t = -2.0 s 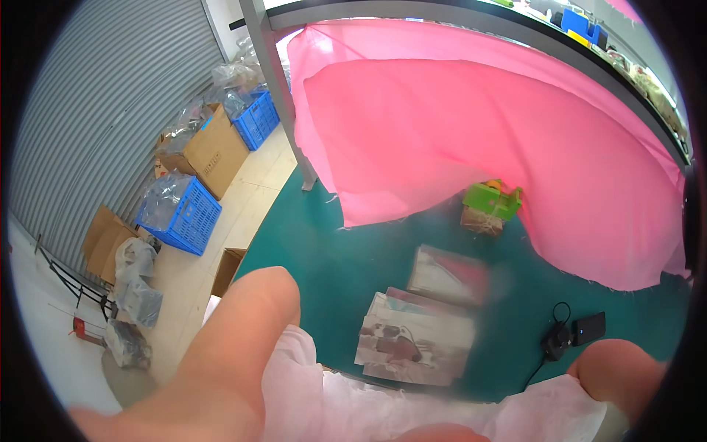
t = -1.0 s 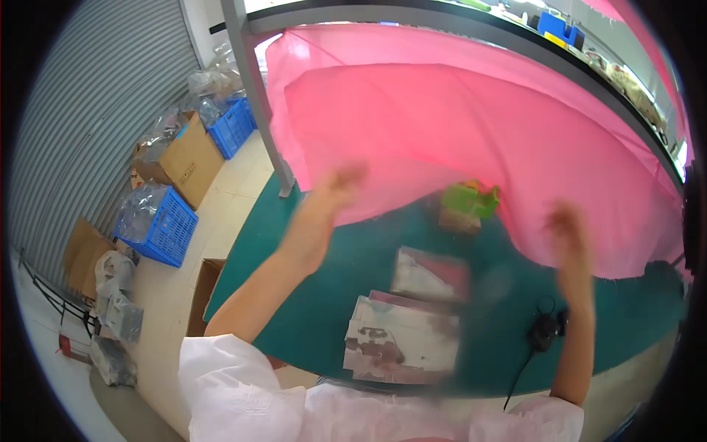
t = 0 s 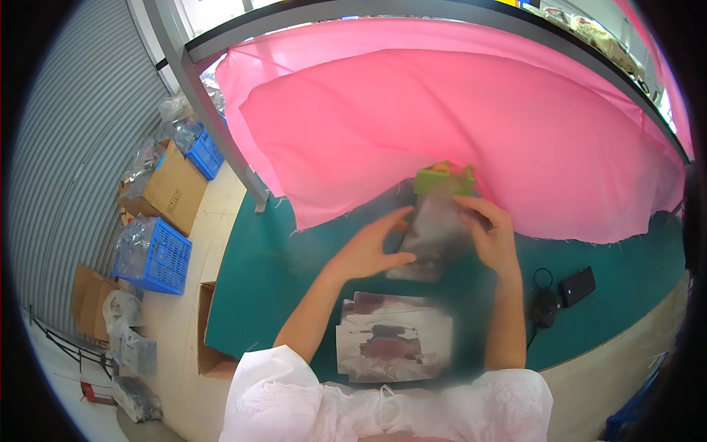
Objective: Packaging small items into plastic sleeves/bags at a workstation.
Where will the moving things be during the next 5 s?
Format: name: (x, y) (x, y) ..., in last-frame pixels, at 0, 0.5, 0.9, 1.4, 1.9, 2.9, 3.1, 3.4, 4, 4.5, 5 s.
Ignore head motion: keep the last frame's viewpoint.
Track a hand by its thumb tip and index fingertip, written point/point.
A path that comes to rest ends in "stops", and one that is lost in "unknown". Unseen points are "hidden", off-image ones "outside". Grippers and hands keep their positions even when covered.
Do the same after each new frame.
small stack of filled plastic sleeves: (433, 234) (423, 201) (427, 186) (397, 184) (190, 293) hidden hidden hidden hidden hidden hidden
clear plastic bag: hidden hidden hidden hidden hidden hidden hidden hidden (380, 337) (417, 235) (416, 238)
left hand: (403, 247)/(401, 212) (407, 240)/(390, 200) (389, 225)/(371, 195) (369, 216)/(374, 198) (202, 317)/(206, 309) (188, 361)/(183, 360) (188, 313)/(179, 301) (367, 324)/(379, 296) (395, 261)/(408, 232) (423, 229)/(411, 174) (417, 243)/(424, 186)
right hand: (463, 216)/(463, 191) (435, 207)/(440, 184) (439, 215)/(445, 192) (441, 248)/(443, 214) (459, 272)/(454, 239) outside outside (385, 388)/(366, 364) (389, 365)/(391, 357) (462, 234)/(452, 236) (431, 229)/(428, 210)

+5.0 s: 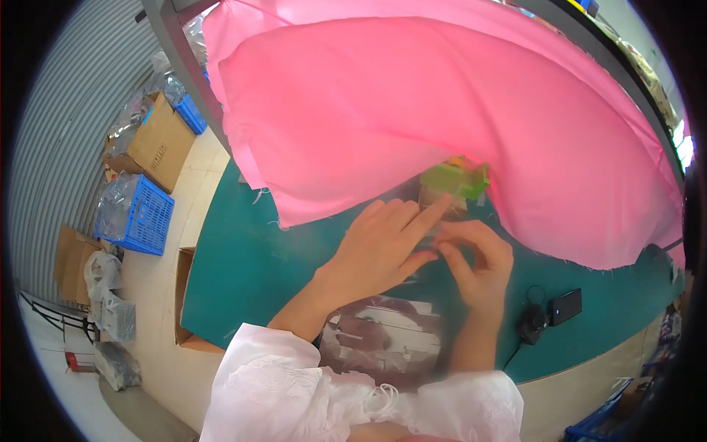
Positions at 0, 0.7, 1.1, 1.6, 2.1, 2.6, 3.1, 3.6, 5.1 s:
clear plastic bag: (425, 252) (426, 271) (426, 274) (425, 276) (413, 263) (423, 255) (422, 246) (427, 228) (399, 258)
left hand: (424, 254)/(447, 195) (429, 278)/(441, 232) (429, 273)/(446, 232) (430, 270)/(436, 250) (425, 262)/(423, 248) (418, 263)/(420, 246) (411, 253)/(416, 239) (407, 209)/(418, 187) (433, 255)/(440, 240)
right hand: (444, 244)/(446, 223) (444, 266)/(448, 253) (447, 267)/(451, 255) (453, 266)/(456, 256) (459, 258)/(461, 249) (470, 254)/(472, 246) (473, 251)/(476, 243) (476, 244)/(481, 231) (445, 251)/(447, 243)

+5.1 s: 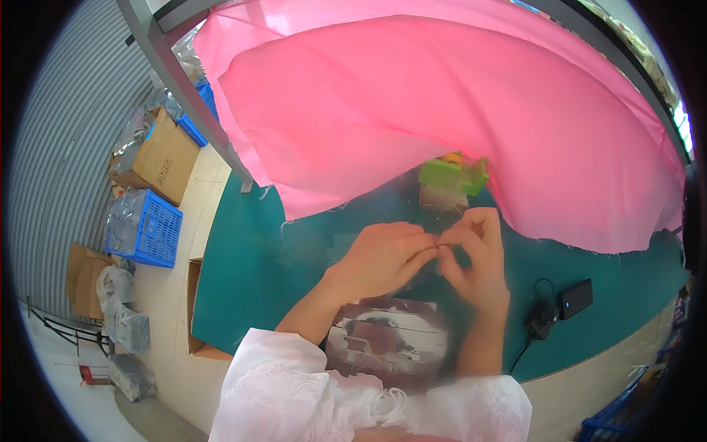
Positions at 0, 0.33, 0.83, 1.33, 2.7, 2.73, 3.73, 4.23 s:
clear plastic bag: (398, 260) (411, 255) (418, 251) (428, 239) (437, 250) (438, 250) (445, 245) (445, 250)
left hand: (432, 254)/(438, 240) (432, 254)/(436, 244) (434, 248)/(436, 242) (436, 244)/(440, 239) (437, 244)/(432, 239) (436, 246)/(431, 240) (426, 241)/(423, 237) (419, 250)/(420, 234)
right hand: (444, 250)/(444, 242) (448, 243)/(451, 237) (460, 238)/(461, 230) (471, 234)/(473, 227) (505, 229)/(504, 224) (504, 230)/(503, 225) (511, 232)/(510, 227) (512, 231)/(511, 225)

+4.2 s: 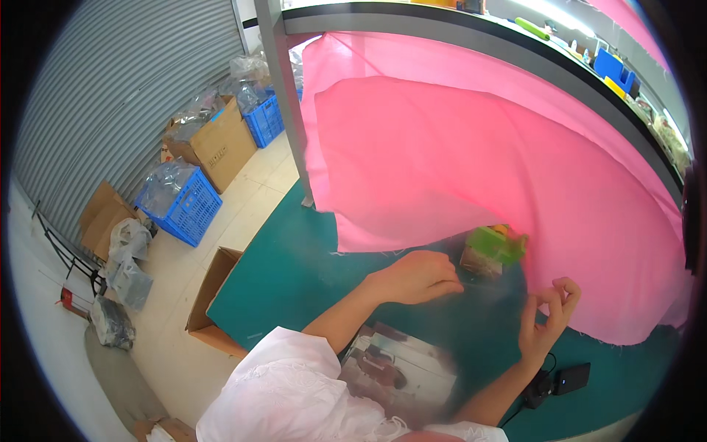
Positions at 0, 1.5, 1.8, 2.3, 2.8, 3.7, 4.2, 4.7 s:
clear plastic bag: (477, 304) (468, 288) (467, 300) (463, 304) (443, 311) (460, 303) (452, 303) (461, 302)
left hand: (456, 299)/(459, 286) (445, 266)/(458, 228) (457, 298)/(488, 269) (466, 298)/(488, 259) (458, 304)/(471, 290) (460, 297)/(462, 291) (456, 295)/(462, 286) (456, 288)/(461, 279)
right hand: (536, 299)/(537, 293) (496, 309)/(501, 293) (476, 301)/(478, 285) (481, 298)/(486, 277) (473, 300)/(475, 292) (492, 291)/(492, 285) (495, 289)/(498, 285) (506, 292)/(507, 288)

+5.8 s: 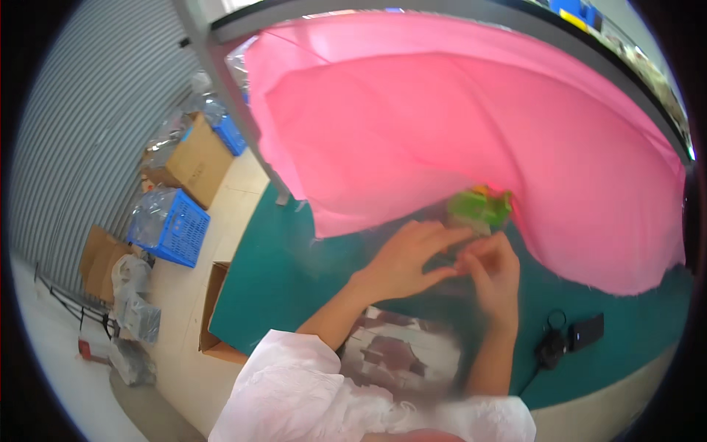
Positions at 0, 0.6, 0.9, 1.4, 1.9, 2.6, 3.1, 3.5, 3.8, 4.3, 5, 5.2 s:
clear plastic bag: (431, 271) (415, 280) (413, 281) (426, 281) (428, 280) (426, 281) (427, 283) (426, 289) (422, 281) (445, 276) (445, 259) (443, 276)
left hand: (452, 274)/(472, 231) (452, 277)/(466, 231) (451, 281)/(467, 235) (458, 285)/(473, 231) (459, 280)/(478, 232) (455, 274)/(468, 232) (453, 277)/(459, 258) (453, 283)/(458, 266) (457, 279)/(466, 245) (442, 267)/(451, 236) (450, 259)/(452, 203) (451, 270)/(454, 208)
right hand: (465, 259)/(475, 255) (465, 272)/(466, 253) (463, 275)/(463, 256) (474, 276)/(473, 255) (483, 274)/(483, 242) (474, 277)/(468, 248) (471, 275)/(471, 261) (471, 280)/(472, 266) (475, 282)/(472, 259) (489, 259)/(492, 242) (477, 262)/(486, 229) (450, 275)/(468, 234)

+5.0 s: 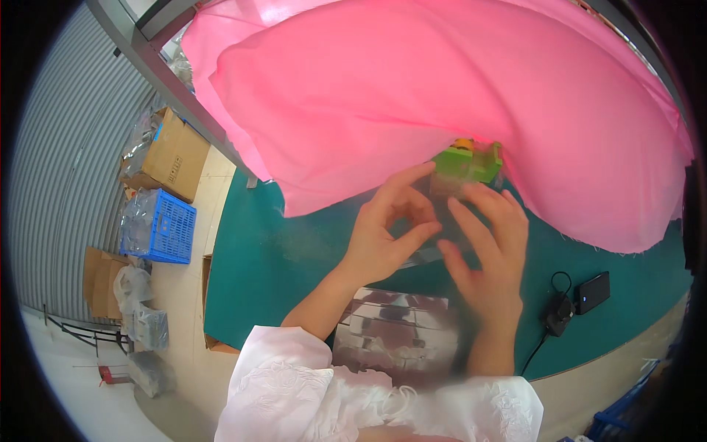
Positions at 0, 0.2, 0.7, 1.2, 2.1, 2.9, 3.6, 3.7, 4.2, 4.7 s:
clear plastic bag: (425, 232) (425, 252) (423, 260) (420, 262) (427, 267) (425, 266) (437, 243) (442, 237) (419, 263) (423, 262)
left hand: (432, 229)/(426, 164) (434, 244)/(429, 170) (431, 250)/(432, 177) (431, 247)/(434, 178) (426, 243)/(433, 234) (422, 249)/(430, 236) (397, 225)/(399, 203) (411, 227)/(421, 203) (447, 262)/(464, 220) (444, 264)/(461, 226)
right hand: (464, 233)/(470, 195) (434, 249)/(450, 200) (434, 256)/(450, 203) (432, 252)/(448, 217) (438, 251)/(444, 230) (441, 255)/(448, 240) (512, 225)/(509, 223) (497, 228)/(500, 227) (479, 242)/(486, 208) (470, 262)/(472, 231)

